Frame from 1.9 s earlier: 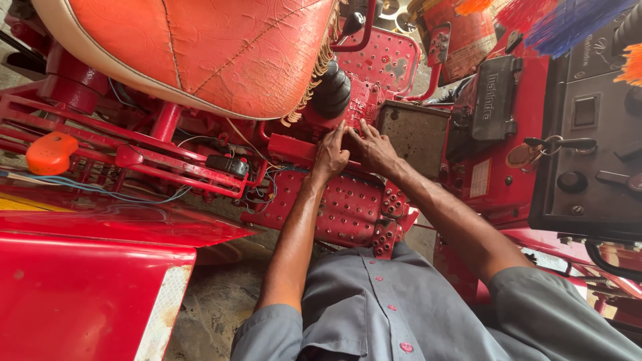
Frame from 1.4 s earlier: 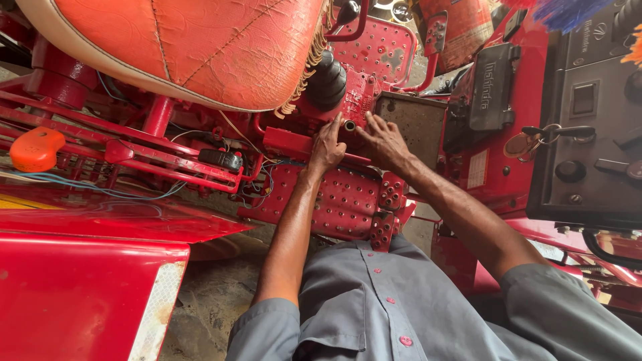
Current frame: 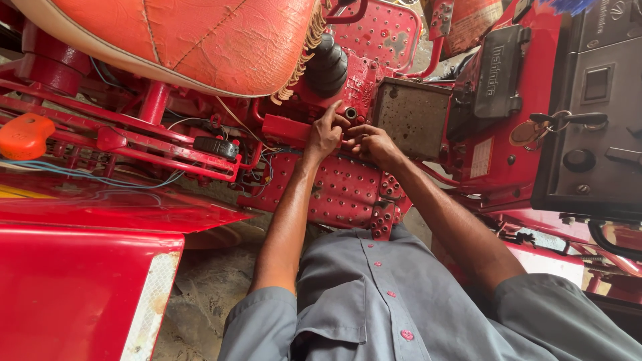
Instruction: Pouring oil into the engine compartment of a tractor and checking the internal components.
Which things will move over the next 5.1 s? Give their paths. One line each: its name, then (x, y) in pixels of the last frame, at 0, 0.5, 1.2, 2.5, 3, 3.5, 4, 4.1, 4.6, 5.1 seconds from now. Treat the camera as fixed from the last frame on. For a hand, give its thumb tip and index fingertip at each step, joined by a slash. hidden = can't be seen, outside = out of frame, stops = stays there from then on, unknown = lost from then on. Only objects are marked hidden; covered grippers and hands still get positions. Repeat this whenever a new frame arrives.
left hand: (336, 127)/(340, 99) (332, 127)/(338, 100) (329, 126)/(335, 99) (328, 124)/(333, 95) (328, 125)/(336, 100) (313, 125)/(313, 130) (340, 142)/(335, 111) stops
right hand: (361, 143)/(349, 132) (350, 149)/(343, 138) (354, 152)/(342, 136) (346, 148)/(337, 132) (365, 144)/(357, 129) (371, 149)/(360, 135) (370, 148)/(360, 132) (367, 150)/(356, 136) (369, 149)/(360, 133) (369, 145)/(366, 133)

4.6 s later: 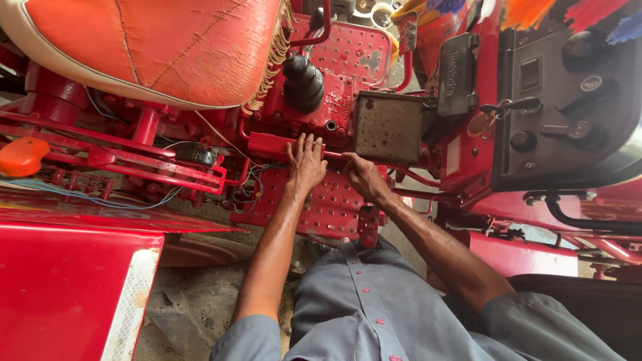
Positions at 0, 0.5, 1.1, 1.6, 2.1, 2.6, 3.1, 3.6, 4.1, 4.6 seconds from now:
left hand: (326, 162)/(319, 137) (324, 163)/(317, 137) (329, 164)/(323, 137) (342, 170)/(335, 153) (341, 162)/(344, 141) (333, 158)/(335, 137) (338, 150)/(338, 127) (331, 149)/(334, 136) (332, 150)/(333, 137) (341, 153)/(339, 139)
right hand: (353, 168)/(343, 154) (352, 165)/(349, 153) (357, 156)/(353, 146) (359, 156)/(355, 144) (357, 150)/(353, 137) (352, 153)/(348, 142) (352, 155)/(346, 143) (360, 145)/(356, 130) (364, 128)/(366, 100) (354, 122)/(368, 90)

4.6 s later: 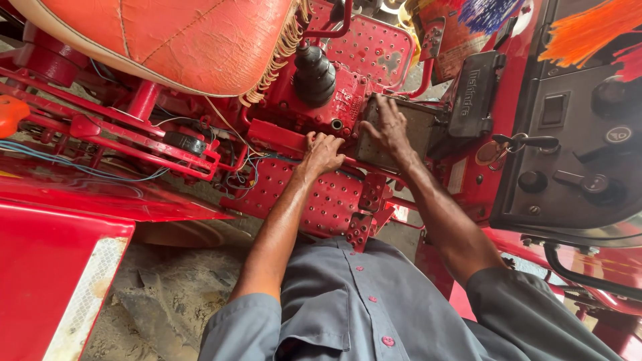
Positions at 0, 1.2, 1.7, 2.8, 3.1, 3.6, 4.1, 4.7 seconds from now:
right hand: (360, 125)/(380, 93) (353, 134)/(356, 105) (360, 134)/(367, 105) (356, 146)/(361, 120) (350, 154)/(354, 127) (366, 143)/(374, 118) (350, 155)/(351, 131) (355, 120)/(367, 92)

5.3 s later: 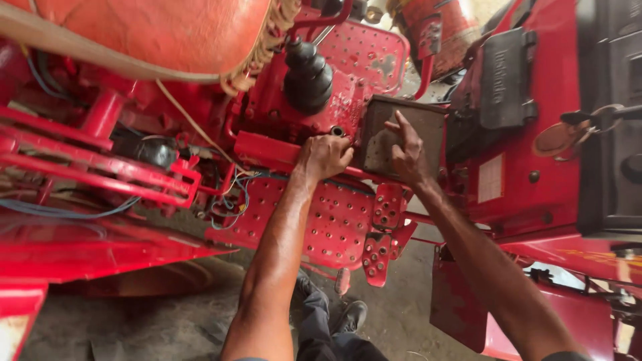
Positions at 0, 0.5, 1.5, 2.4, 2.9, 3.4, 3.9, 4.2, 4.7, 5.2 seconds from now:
right hand: (400, 147)/(399, 109) (387, 154)/(371, 126) (368, 137)/(375, 109) (368, 161)/(373, 131) (355, 181)/(354, 149) (365, 173)/(368, 143) (362, 181)/(365, 149) (367, 168)/(372, 138) (366, 147)/(375, 115) (357, 154)/(361, 119)

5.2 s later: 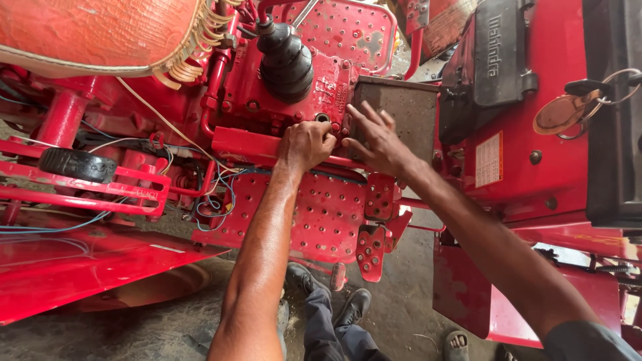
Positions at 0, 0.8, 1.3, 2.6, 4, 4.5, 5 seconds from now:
right hand: (346, 144)/(349, 107) (344, 185)/(346, 149) (350, 178)/(353, 146) (347, 174)/(358, 139) (343, 166)/(350, 131) (340, 146)/(336, 118) (352, 117)/(363, 84)

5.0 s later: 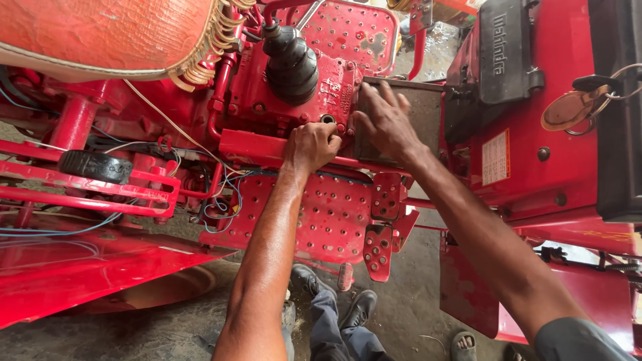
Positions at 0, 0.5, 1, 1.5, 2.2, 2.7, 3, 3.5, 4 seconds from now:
right hand: (356, 116)/(367, 83) (360, 160)/(369, 130) (354, 176)/(364, 148) (356, 163)/(366, 128) (366, 129)/(376, 100) (359, 119)/(373, 90) (345, 115)/(350, 86) (355, 174)/(349, 157) (372, 132)/(353, 97)

